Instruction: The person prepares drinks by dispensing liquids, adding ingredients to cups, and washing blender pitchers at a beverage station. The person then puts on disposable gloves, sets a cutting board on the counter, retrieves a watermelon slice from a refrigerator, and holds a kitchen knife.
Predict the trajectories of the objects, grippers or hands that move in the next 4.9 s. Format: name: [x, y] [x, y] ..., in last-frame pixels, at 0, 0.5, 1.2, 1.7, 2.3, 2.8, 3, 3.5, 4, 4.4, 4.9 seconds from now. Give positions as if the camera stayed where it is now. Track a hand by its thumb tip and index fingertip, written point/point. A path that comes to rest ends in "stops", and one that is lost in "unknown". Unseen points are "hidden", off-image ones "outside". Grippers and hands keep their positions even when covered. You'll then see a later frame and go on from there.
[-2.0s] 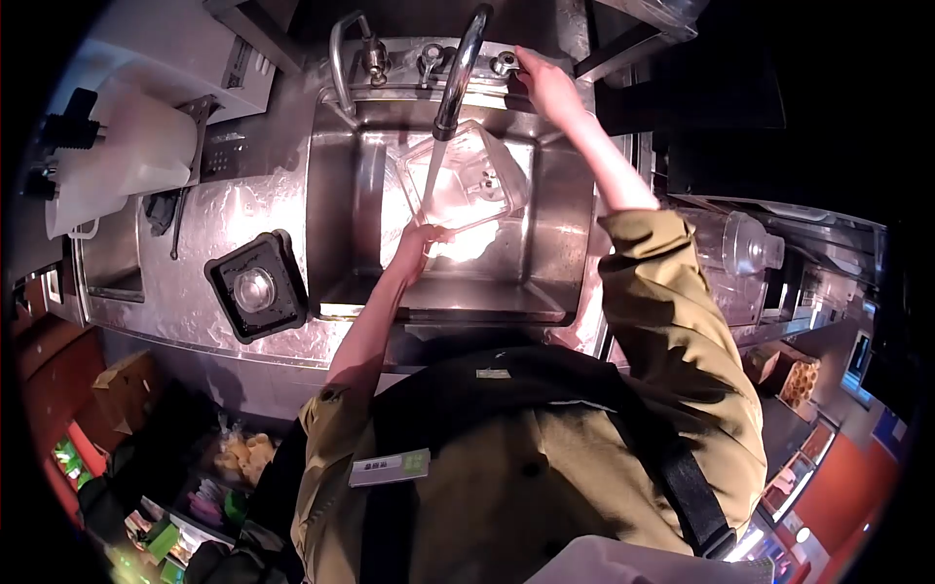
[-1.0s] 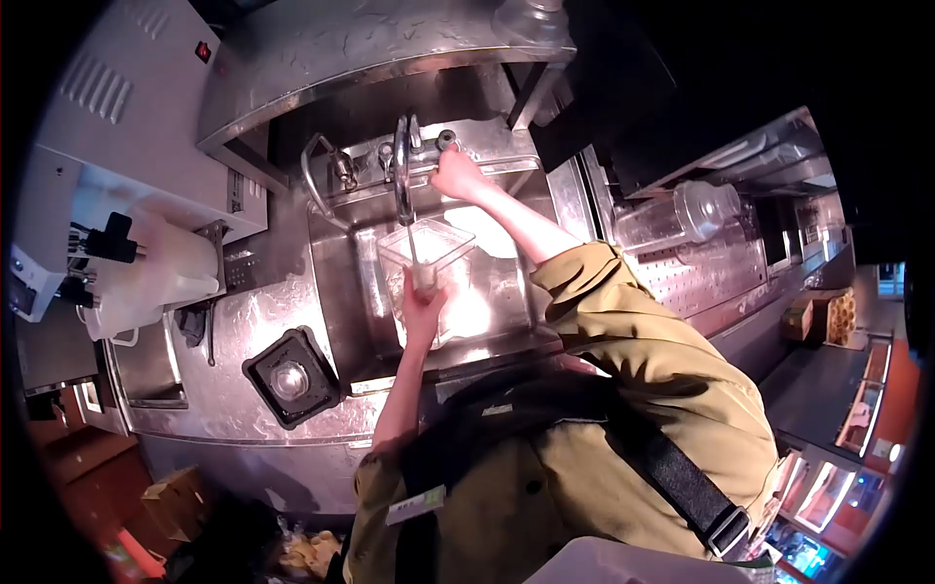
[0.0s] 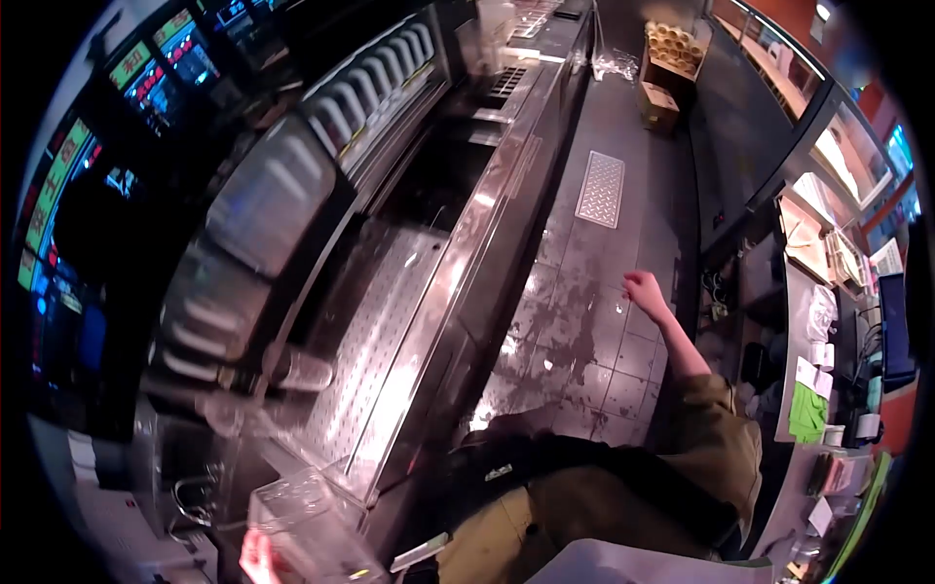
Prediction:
clear blender pitcher: [311, 531] [530, 94] [541, 17] [489, 35] [487, 43] stops
clear blender pitcher: hidden [518, 3] [497, 29] [526, 19] [545, 26] [551, 34] [557, 34] [575, 18] [566, 6] outside outside
left hand: [249, 522]/[248, 515] [518, 100]/[501, 92] [486, 48]/[485, 49] [539, 36]/[513, 46] [550, 39]/[531, 45] [558, 43]/[540, 45] [562, 38]/[544, 42] [579, 14]/[565, 17] outside/[560, 1] outside outside
right hand: [622, 281]/[621, 276] [571, 100]/[564, 90] [561, 18]/[560, 15] [507, 29]/[507, 28] outside [499, 30]/[494, 12] [498, 32]/[493, 20] [613, 34]/[612, 34] [589, 12]/[587, 12] [570, 8]/[565, 7] [574, 8]/[568, 6]

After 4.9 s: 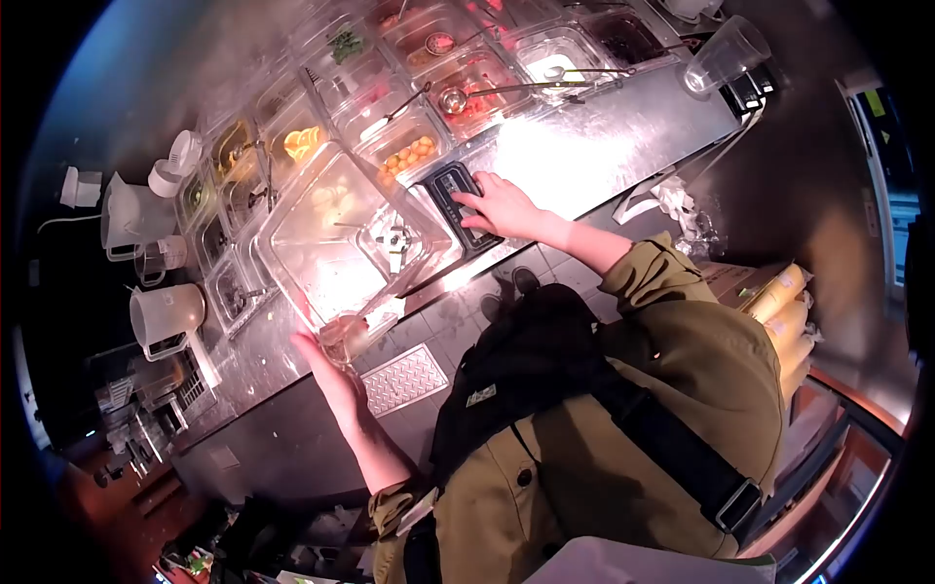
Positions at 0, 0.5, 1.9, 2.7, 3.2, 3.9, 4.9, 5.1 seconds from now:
steel refrigerator door: hidden hidden [453, 323] [450, 296] [450, 296] hidden hidden hidden
steel refrigerator door: [585, 191] [585, 191] [585, 191] [624, 222] [608, 207] hidden hidden hidden
clear rectangular plastic tub: [489, 18] [489, 18] [489, 18] [489, 18] [489, 18] [489, 18] outside outside
left hand: [295, 333]/[299, 297] [296, 391]/[299, 366] [465, 373]/[468, 375] [440, 401]/[437, 399] [475, 350]/[476, 343] [571, 150]/[561, 143] outside outside
right hand: [466, 223]/[458, 197] [458, 204]/[450, 178] [528, 282]/[527, 290] [647, 314]/[641, 310] [610, 286]/[603, 297] outside outside outside

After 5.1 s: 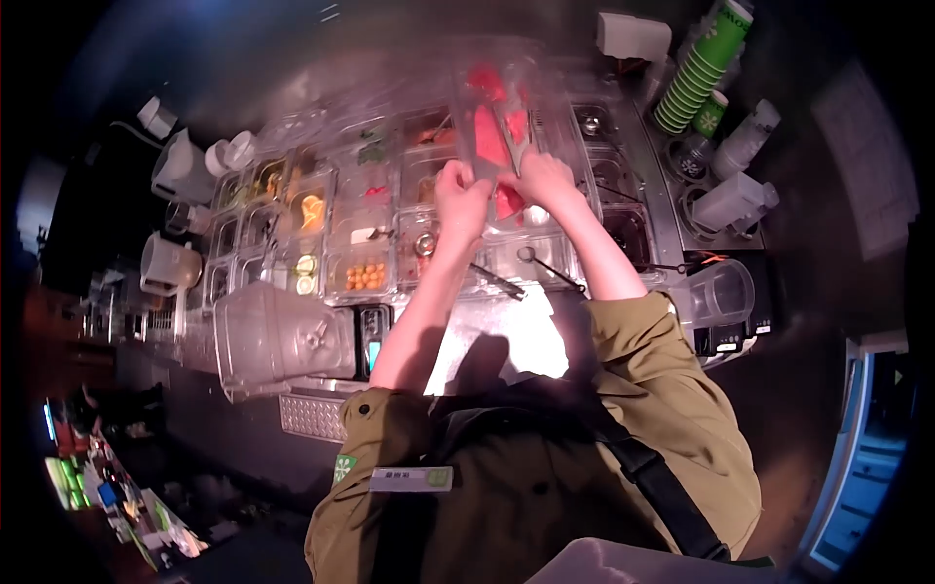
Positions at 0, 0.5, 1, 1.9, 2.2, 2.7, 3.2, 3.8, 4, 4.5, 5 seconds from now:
clear rectangular plastic tub: [500, 139] [271, 139] [159, 272] [164, 236] [168, 221] [187, 260] [237, 219] [473, 360] [474, 382] [531, 344] [531, 344]
watermelon pieces: [494, 139] [266, 146] [192, 296] [219, 294] [259, 317] [312, 340] stops
metal tongs: [516, 139] [250, 53] [185, 257] [225, 279] [203, 264] [241, 311] [248, 247] [488, 406] [499, 416] [518, 380] [536, 341]
white and green order label: hidden hidden hidden hidden hidden hidden hidden [751, 354] [752, 353] [746, 352] [777, 328]
left hand: [486, 183]/[472, 183] [220, 258]/[206, 252] [152, 373]/[135, 354] [168, 380]/[164, 382] [174, 376]/[168, 388] [165, 353]/[163, 357] [196, 379]/[175, 333] [472, 442]/[462, 442] [482, 455]/[475, 457] [558, 411]/[559, 412] [579, 437]/[586, 432]
right hand: [508, 178]/[531, 158] [237, 96]/[261, 71] [175, 301]/[175, 276] [214, 326]/[224, 302] [189, 319]/[196, 290] [241, 351]/[251, 325] [304, 361]/[310, 338] [733, 388]/[736, 387] [754, 358]/[756, 357] [757, 347]/[762, 338] [742, 325]/[747, 312]

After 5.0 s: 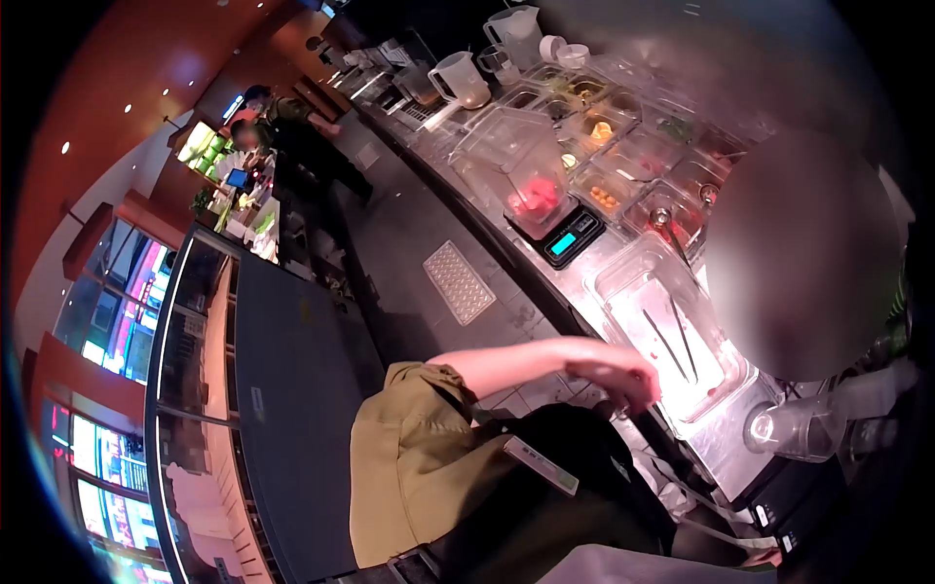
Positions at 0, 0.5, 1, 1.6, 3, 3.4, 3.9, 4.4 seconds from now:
white and green order label: hidden hidden hidden hidden hidden [752, 552] [774, 553] hidden

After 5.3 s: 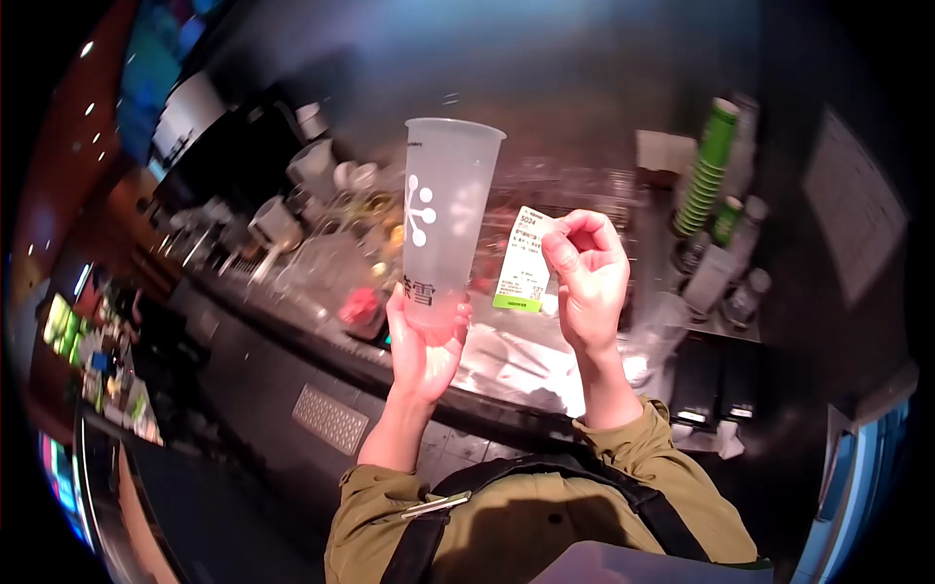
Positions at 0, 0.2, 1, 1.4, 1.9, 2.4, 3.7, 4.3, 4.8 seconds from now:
white and green order label: [526, 260] [303, 303] [180, 357] [225, 307] [245, 265] [275, 236] hidden hidden hidden
translucent plastic cup: [443, 222] [294, 296] [188, 357] [229, 306] [248, 257] [280, 228] [302, 198] stops
long-handled metal scoop: hidden hidden hidden hidden [328, 200] [355, 197] [345, 192] [346, 187] [340, 192]
left hand: [399, 284]/[444, 275] [278, 349]/[307, 336] [165, 358]/[177, 348] [211, 300]/[225, 298] [241, 254]/[256, 250] [273, 225]/[284, 223] [301, 201]/[303, 195] [315, 198]/[313, 188] [309, 201]/[306, 193]
right hand: [551, 238]/[562, 224] [308, 281]/[321, 265] [172, 345]/[184, 345] [194, 266]/[205, 259] [353, 211]/[357, 211] [385, 215]/[394, 214] [380, 192]/[387, 194] [378, 199]/[381, 198] [373, 196]/[373, 198]

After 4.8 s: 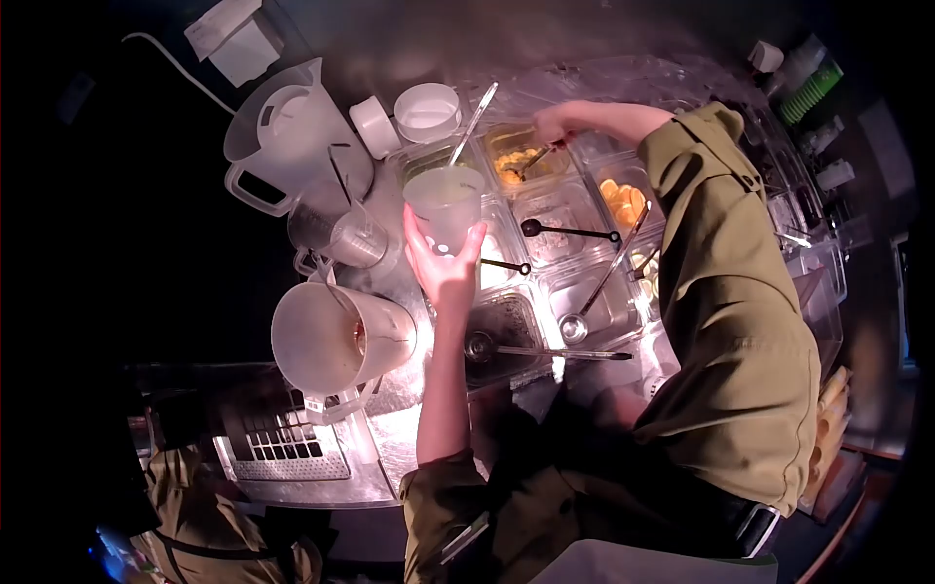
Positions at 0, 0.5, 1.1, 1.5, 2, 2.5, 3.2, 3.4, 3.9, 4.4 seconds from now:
white and green order label: hidden hidden hidden [460, 161] [462, 193] [472, 236] hidden hidden hidden hidden
translucent plastic cup: [446, 212] [455, 194] [491, 114] [453, 159] [444, 184] [449, 214] [497, 214] [491, 208] [409, 242] [379, 230]
long-handled metal scoop: [532, 162] [573, 138] [562, 105] [571, 156] [551, 167] [551, 167] [551, 167] [551, 167] hidden hidden
black measuring spoon: [567, 232] [567, 232] [567, 232] [567, 232] [555, 226] [557, 241] [545, 192] [545, 189] [538, 249] [538, 249]
left hand: [479, 227]/[408, 209] [491, 188]/[451, 145] [520, 138]/[461, 104] [422, 147]/[424, 131] [434, 180]/[405, 163] [458, 222]/[406, 192] [521, 244]/[478, 188] [521, 240]/[460, 192] [440, 255]/[376, 245] [410, 241]/[346, 247]
right hand: [551, 147]/[554, 151] [618, 138]/[619, 148] [640, 114]/[632, 110] [618, 148]/[620, 154] [578, 232]/[583, 227] [588, 243]/[587, 242] [602, 187]/[585, 173] [616, 193]/[592, 173] [428, 187]/[428, 148] [319, 235]/[315, 236]

